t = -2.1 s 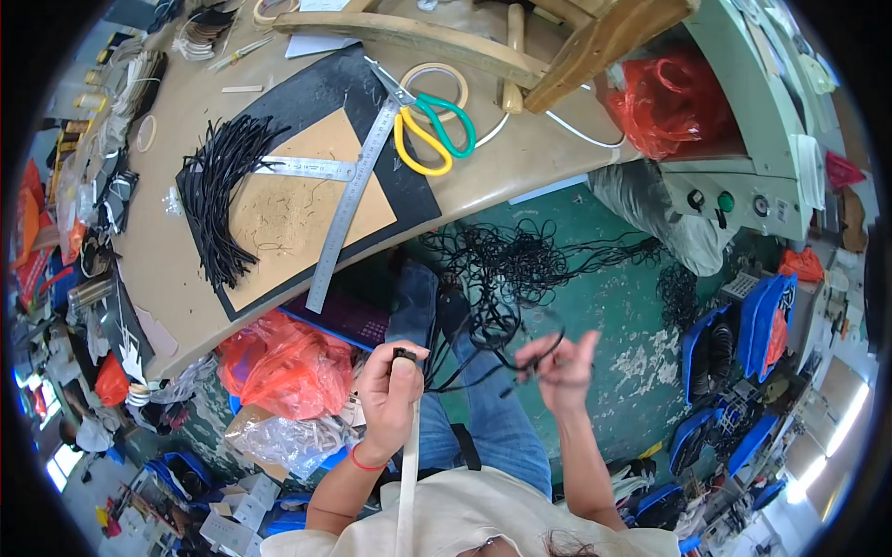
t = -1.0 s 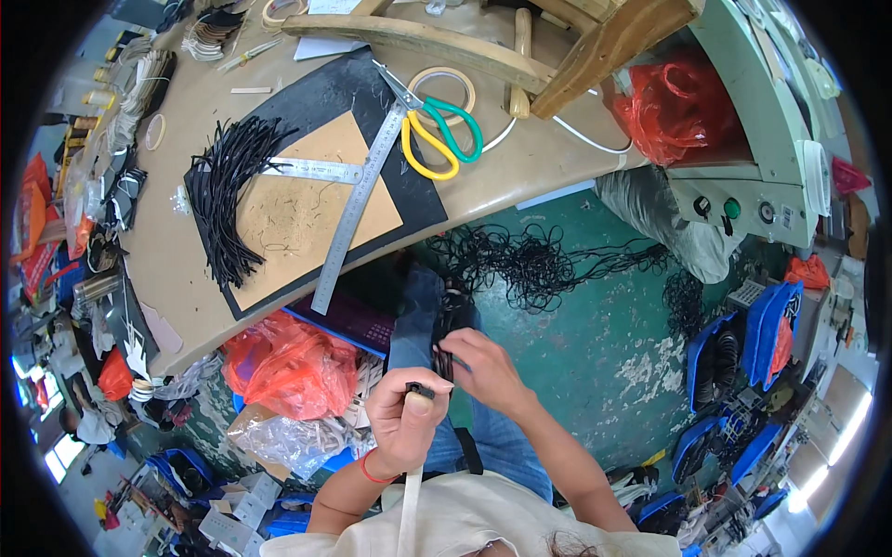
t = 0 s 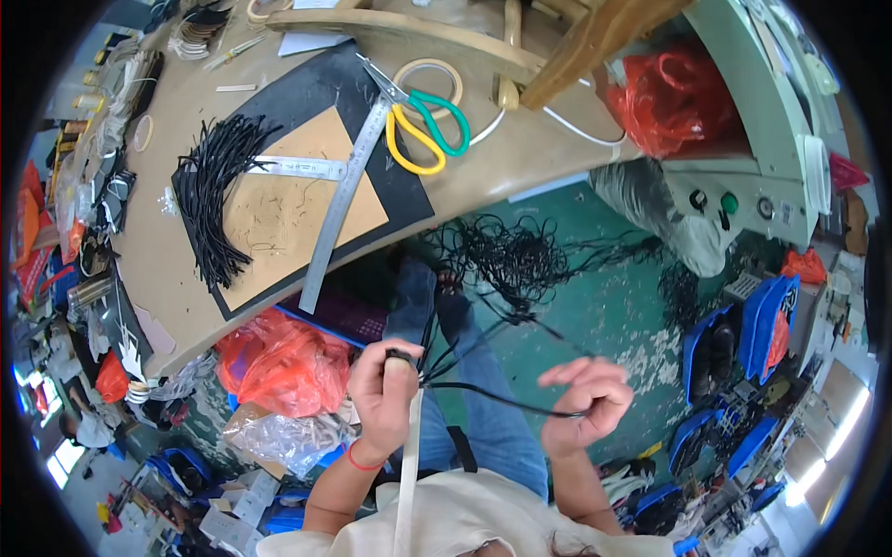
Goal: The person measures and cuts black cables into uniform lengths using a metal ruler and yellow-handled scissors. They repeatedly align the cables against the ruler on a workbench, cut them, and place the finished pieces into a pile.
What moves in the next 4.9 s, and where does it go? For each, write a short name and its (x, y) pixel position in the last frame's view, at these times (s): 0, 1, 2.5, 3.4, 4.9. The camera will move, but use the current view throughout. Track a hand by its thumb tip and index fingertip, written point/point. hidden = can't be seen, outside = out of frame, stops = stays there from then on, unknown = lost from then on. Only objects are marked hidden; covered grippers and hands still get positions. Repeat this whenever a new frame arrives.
scissors with yellow and green handles: (410, 113) (410, 113) (410, 113) (406, 117) (242, 310)
bunch of long black cables: (439, 365) (413, 368) (363, 393) (301, 354) (306, 334)
left hand: (395, 369)/(409, 357) (345, 380)/(370, 364) (253, 455)/(273, 435) (286, 365)/(296, 354) (313, 341)/(304, 310)
right hand: (587, 371)/(589, 372) (583, 327)/(531, 323) (414, 343)/(406, 325) (437, 146)/(435, 123) (314, 343)/(298, 284)

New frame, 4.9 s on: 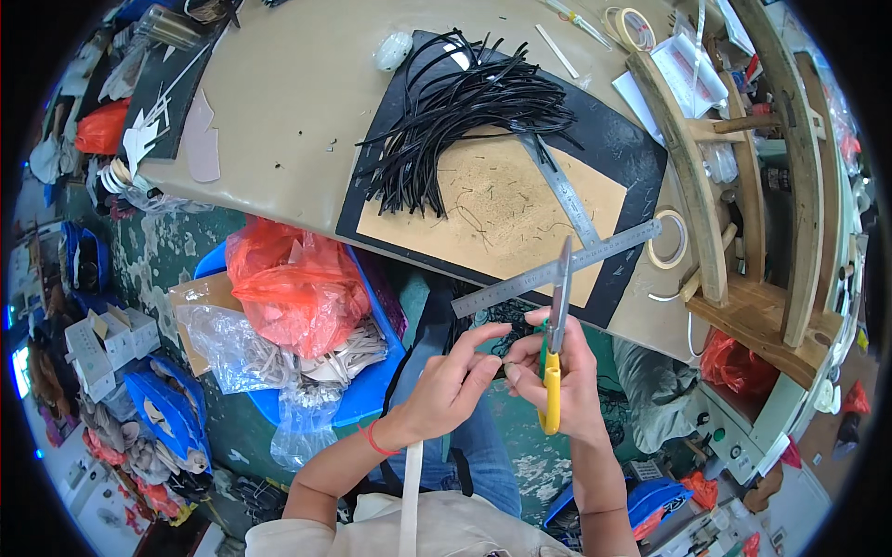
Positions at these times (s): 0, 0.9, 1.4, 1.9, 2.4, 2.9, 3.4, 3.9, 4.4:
scissors with yellow and green handles: (555, 341) (670, 233) (670, 223) (693, 145) (516, 308) (484, 280) (577, 294) (658, 285) (658, 285)
bunch of long black cables: (496, 355) (550, 286) (540, 285) (510, 207) (430, 209) (426, 222) (380, 299) (519, 398) (594, 439)
left hand: (496, 365)/(501, 327) (451, 339)/(452, 327) (452, 327)/(448, 321) (421, 265)/(426, 269) (410, 231)/(424, 244) (415, 231)/(428, 247) (360, 279)/(378, 286) (509, 385)/(523, 391) (589, 435)/(584, 415)
right hand: (508, 374)/(531, 312) (644, 243)/(660, 222) (645, 237)/(659, 216) (656, 150)/(673, 131) (490, 333)/(503, 295) (448, 295)/(488, 289) (546, 309)/(572, 253) (509, 425)/(540, 377) (602, 437)/(580, 432)

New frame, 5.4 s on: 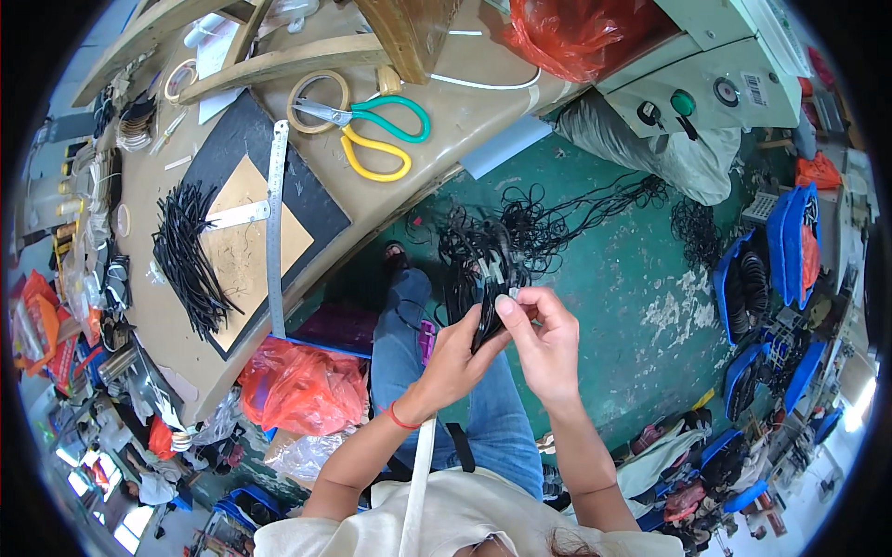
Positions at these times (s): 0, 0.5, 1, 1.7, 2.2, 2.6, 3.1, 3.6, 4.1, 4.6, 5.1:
bunch of long black cables: (491, 299) (498, 301) (505, 298) (501, 298) (502, 302) (478, 276) (480, 282) (594, 315) (571, 299) (592, 300) (576, 306)
left hand: (503, 335)/(497, 313) (498, 327)/(506, 301) (502, 327)/(503, 313) (495, 321)/(500, 308) (464, 302)/(485, 311) (454, 297)/(476, 325) (472, 310)/(484, 329) (476, 284)/(466, 242) (551, 316)/(553, 291) (568, 330)/(560, 288) (560, 330)/(570, 328)
right hand: (502, 303)/(508, 301) (559, 297)/(545, 297) (516, 289)/(528, 291) (531, 290)/(525, 295) (579, 287)/(555, 300) (543, 278)/(550, 280) (504, 276)/(498, 294) (595, 316)/(593, 318) (570, 313)/(559, 315) (632, 283)/(598, 304) (603, 252)/(563, 238)

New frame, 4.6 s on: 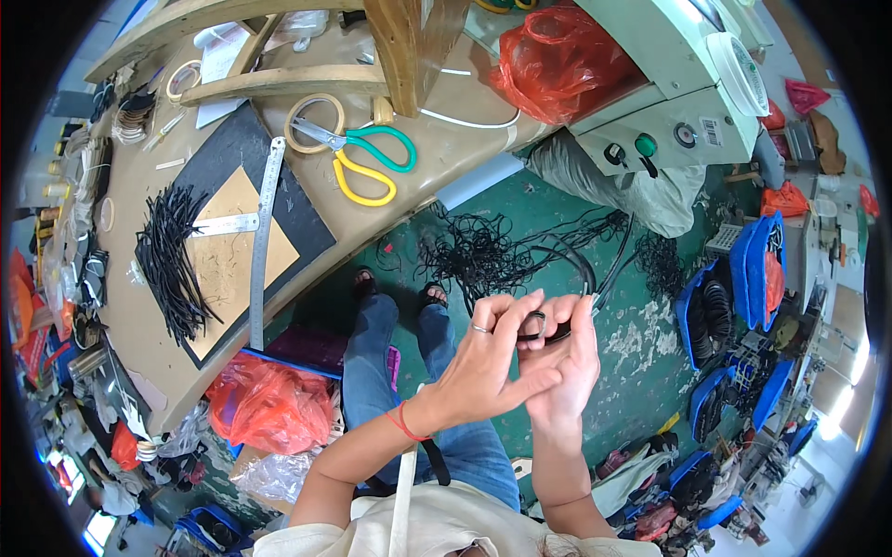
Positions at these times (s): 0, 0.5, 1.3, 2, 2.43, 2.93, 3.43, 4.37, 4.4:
bunch of long black cables: (557, 317) (543, 322) (490, 306) (479, 303) (480, 316) (481, 316) (475, 324) (420, 349) (408, 346)
left hand: (536, 345)/(529, 307) (528, 344)/(537, 345) (481, 335)/(487, 331) (474, 335)/(474, 327) (470, 341)/(474, 328) (462, 340)/(467, 333) (453, 332)/(455, 327) (439, 394)/(434, 386) (405, 388)/(405, 384)
right hand: (593, 302)/(563, 320) (568, 274)/(533, 263) (496, 309)/(501, 312) (485, 299)/(483, 305) (488, 300)/(481, 314) (489, 303)/(474, 310) (471, 330)/(465, 306) (439, 396)/(441, 340) (425, 393)/(426, 349)

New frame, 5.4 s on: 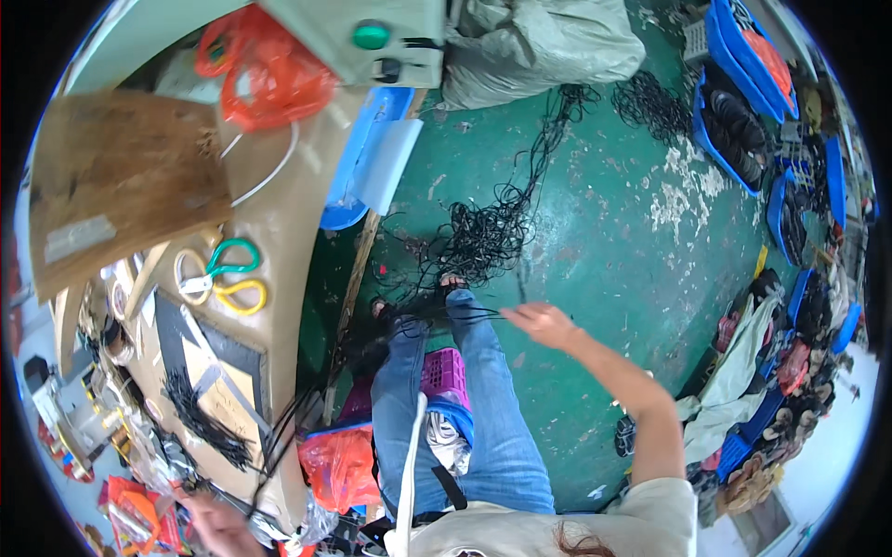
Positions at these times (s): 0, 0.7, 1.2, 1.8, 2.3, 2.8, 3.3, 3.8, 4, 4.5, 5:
bunch of long black cables: (328, 383) (384, 313) (371, 317) outside outside (202, 525) (228, 480) (249, 467) (249, 455) (248, 445) (253, 423)
left hand: (197, 531)/(207, 530) (317, 379)/(331, 390) (307, 379)/(320, 386) (198, 535)/(219, 535) outside (206, 532)/(217, 522) (240, 486)/(250, 471) (253, 479)/(258, 460) (250, 469)/(262, 454) (249, 467)/(262, 452) (272, 456)/(280, 450)
right hand: (518, 322)/(498, 309) (500, 222)/(499, 222) (501, 221)/(501, 226) unknown

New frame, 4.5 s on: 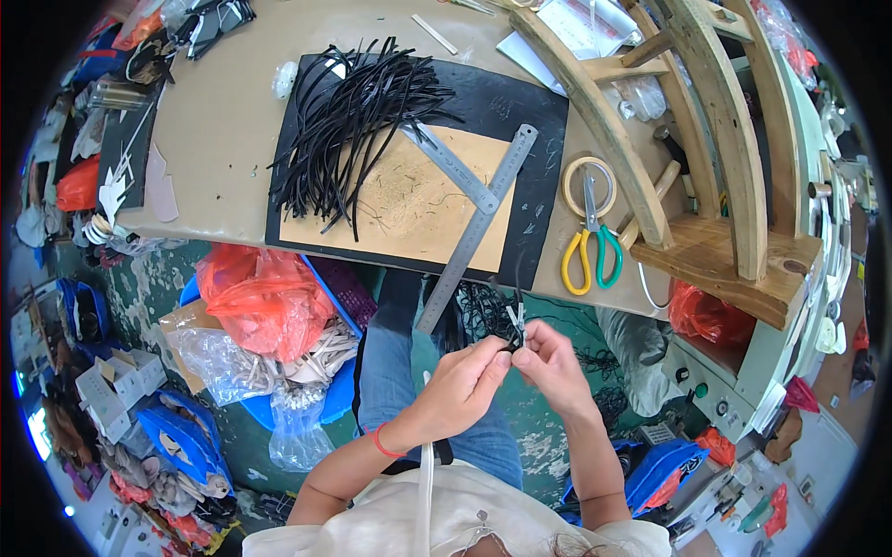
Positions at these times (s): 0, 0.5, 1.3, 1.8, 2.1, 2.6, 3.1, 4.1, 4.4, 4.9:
scissors with yellow and green handles: (591, 240) (591, 240) (589, 242) (524, 399) (524, 393) (525, 395) (544, 361) (508, 365) (475, 321) (465, 314)
bunch of long black cables: (514, 338) (533, 337) (441, 300) (481, 325) (480, 351) (493, 355) (425, 337) (379, 340) (430, 340) (423, 356)
left hand: (507, 356)/(508, 354) (508, 367)/(503, 364) (438, 319)/(439, 315) (475, 340)/(476, 348) (492, 354)/(491, 357) (492, 359)/(492, 372) (424, 342)/(441, 341) (375, 363)/(392, 350) (427, 348)/(406, 288) (433, 367)/(424, 307)
right hand: (510, 352)/(512, 345) (526, 336)/(522, 333) (589, 268)/(614, 235) (506, 427)/(518, 380) (502, 416)/(512, 367) (503, 410)/(510, 390) (494, 386)/(515, 342) (502, 374)/(512, 341) (446, 347)/(459, 297) (449, 335)/(452, 285)

